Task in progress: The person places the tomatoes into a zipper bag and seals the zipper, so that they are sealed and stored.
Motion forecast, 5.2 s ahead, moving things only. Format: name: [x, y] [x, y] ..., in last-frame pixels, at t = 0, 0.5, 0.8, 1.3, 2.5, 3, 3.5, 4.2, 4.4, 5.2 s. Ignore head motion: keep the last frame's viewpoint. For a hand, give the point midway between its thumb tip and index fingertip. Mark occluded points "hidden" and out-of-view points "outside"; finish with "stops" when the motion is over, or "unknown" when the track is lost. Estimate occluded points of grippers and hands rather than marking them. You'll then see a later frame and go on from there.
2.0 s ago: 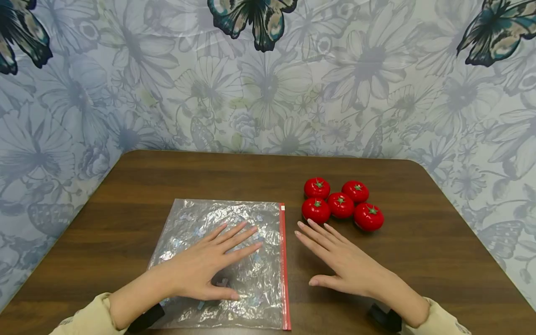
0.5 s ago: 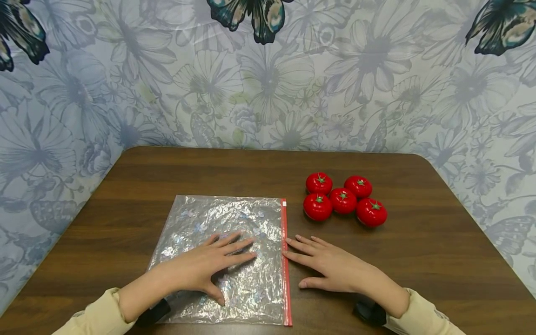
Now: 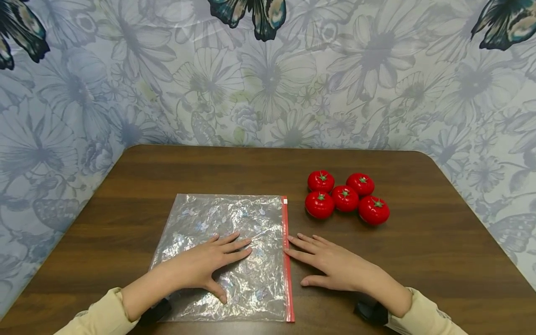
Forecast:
clear zipper bag with red seal: [228, 255] [228, 255] [228, 254] [228, 254] [225, 250] [220, 247] [217, 251] [217, 252] [218, 250] [221, 247]

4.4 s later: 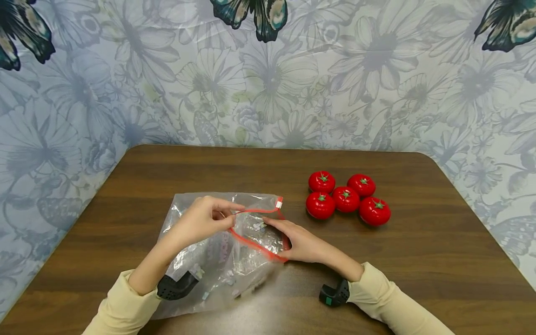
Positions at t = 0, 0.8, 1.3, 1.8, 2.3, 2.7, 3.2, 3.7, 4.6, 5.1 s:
left hand: [237, 218] [249, 239] [243, 222] [241, 220] [270, 235] [276, 241] [252, 229] [234, 231] [241, 229] [244, 232]

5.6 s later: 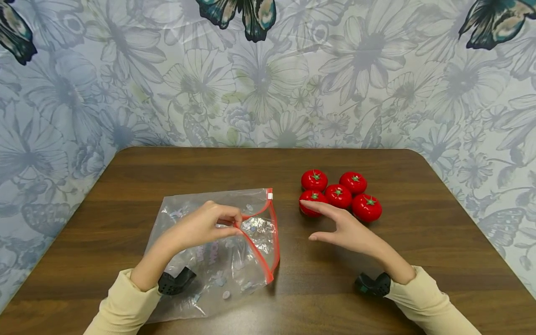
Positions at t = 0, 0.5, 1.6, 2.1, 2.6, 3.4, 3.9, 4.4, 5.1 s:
red tomato: [366, 207] [366, 207] [366, 207] [367, 208] [368, 209] [373, 207] [356, 207] [327, 220] [281, 239]
left hand: [239, 236] [239, 236] [240, 242] [240, 242] [241, 243] [240, 248] stops
right hand: [306, 222] [350, 208] [367, 207] [367, 207] [367, 208] [373, 206] [356, 206] [327, 220] [280, 239]

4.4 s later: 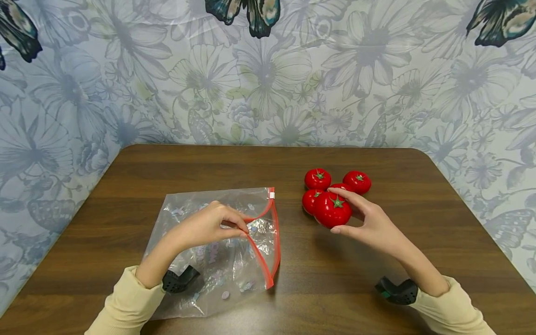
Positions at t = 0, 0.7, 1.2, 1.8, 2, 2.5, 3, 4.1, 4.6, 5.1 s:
red tomato: [332, 210] [286, 229] [274, 236] [267, 243] [267, 243] [266, 242] [255, 242] [245, 238] stops
right hand: [331, 212] [285, 231] [273, 236] [264, 244] [264, 244] [276, 239] [263, 241] [297, 212] [345, 192] [363, 180]

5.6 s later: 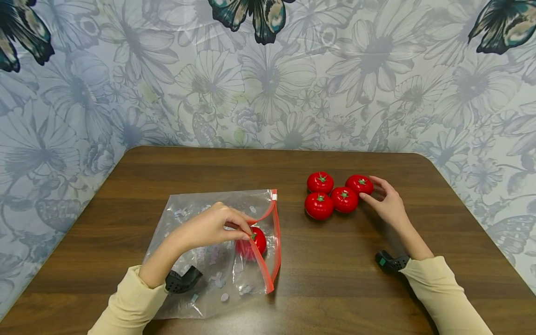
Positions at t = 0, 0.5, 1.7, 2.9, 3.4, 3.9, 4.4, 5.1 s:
red tomato: [359, 186] [360, 186] [363, 184] [339, 187] [309, 209] [289, 230] [282, 239] [277, 240]
right hand: [367, 186] [366, 185] [370, 183] [343, 187] [314, 211] [293, 231] [285, 239] [279, 240]

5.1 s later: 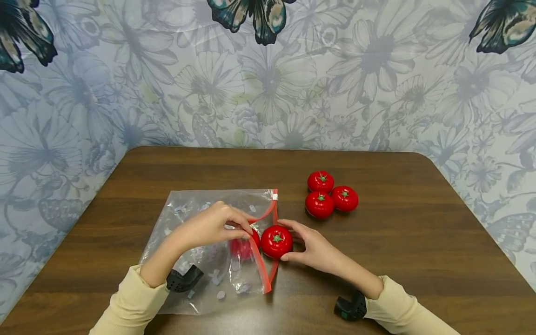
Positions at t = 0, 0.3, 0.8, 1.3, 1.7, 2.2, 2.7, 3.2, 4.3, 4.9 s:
red tomato: [245, 243] [245, 245] [240, 244] [233, 242] [226, 242] [220, 244] [213, 246] [208, 247] stops
red tomato: [276, 242] [276, 242] [271, 242] [264, 240] [258, 240] [252, 240] [245, 242] [239, 242] stops
right hand: [279, 241] [287, 241] [283, 241] [274, 240] [270, 239] [265, 240] [258, 242] [254, 241] [279, 228] [336, 199]

